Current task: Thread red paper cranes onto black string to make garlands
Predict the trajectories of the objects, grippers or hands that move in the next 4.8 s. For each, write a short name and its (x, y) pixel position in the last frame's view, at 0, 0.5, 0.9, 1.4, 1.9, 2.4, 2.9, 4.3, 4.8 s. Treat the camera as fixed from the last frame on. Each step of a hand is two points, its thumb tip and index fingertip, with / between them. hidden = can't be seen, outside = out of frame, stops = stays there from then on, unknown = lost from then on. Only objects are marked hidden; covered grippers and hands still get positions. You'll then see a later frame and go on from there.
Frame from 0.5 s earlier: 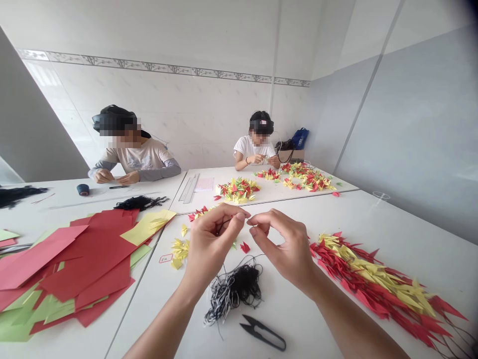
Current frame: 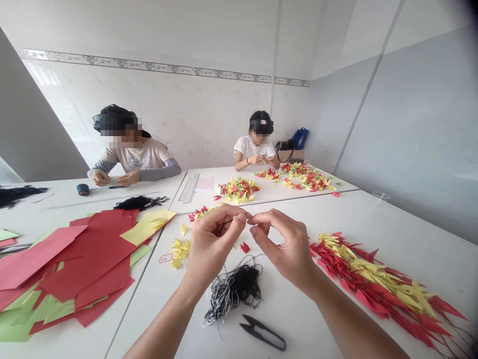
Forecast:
length of black string: (248, 219) (247, 219) (246, 218) (246, 217) (247, 219) (245, 223) (235, 216) (247, 218) (245, 219)
left hand: (245, 215)/(248, 223) (245, 216)/(247, 223) (244, 214)/(246, 223) (244, 214)/(245, 221) (243, 215)/(244, 224) (237, 215)/(237, 223) (209, 204)/(210, 209) (242, 217)/(240, 223) (238, 227)/(234, 234)
right hand: (255, 228)/(250, 228) (255, 228)/(250, 228) (255, 227)/(250, 229) (255, 227)/(250, 229) (254, 228)/(250, 233) (255, 226)/(249, 233) (258, 228)/(256, 236) (245, 226)/(244, 227) (251, 219)/(256, 229)

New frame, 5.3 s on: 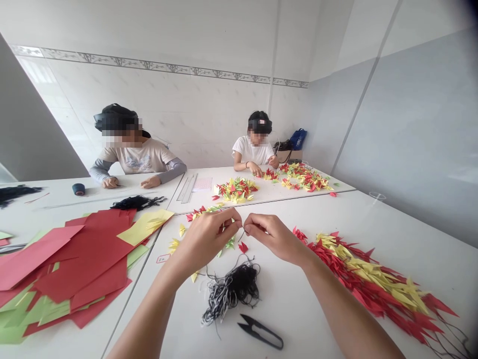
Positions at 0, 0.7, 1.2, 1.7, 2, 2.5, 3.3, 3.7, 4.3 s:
length of black string: (243, 228) (246, 225) (246, 222) (246, 220) (247, 219) (246, 220) (247, 224) (249, 217) (250, 228)
left hand: (236, 224)/(236, 231) (242, 225)/(243, 224) (239, 225)/(238, 230) (237, 221)/(236, 226) (243, 219)/(242, 225) (237, 218)/(232, 226) (243, 224)/(239, 231) (230, 219)/(230, 228) (240, 233)/(239, 241)
right hand: (243, 226)/(251, 238) (248, 220)/(256, 234) (247, 219)/(249, 224) (252, 216)/(256, 221) (253, 217)/(255, 220) (251, 218)/(251, 214) (251, 217)/(252, 224) (271, 200)/(270, 208) (255, 219)/(257, 226)

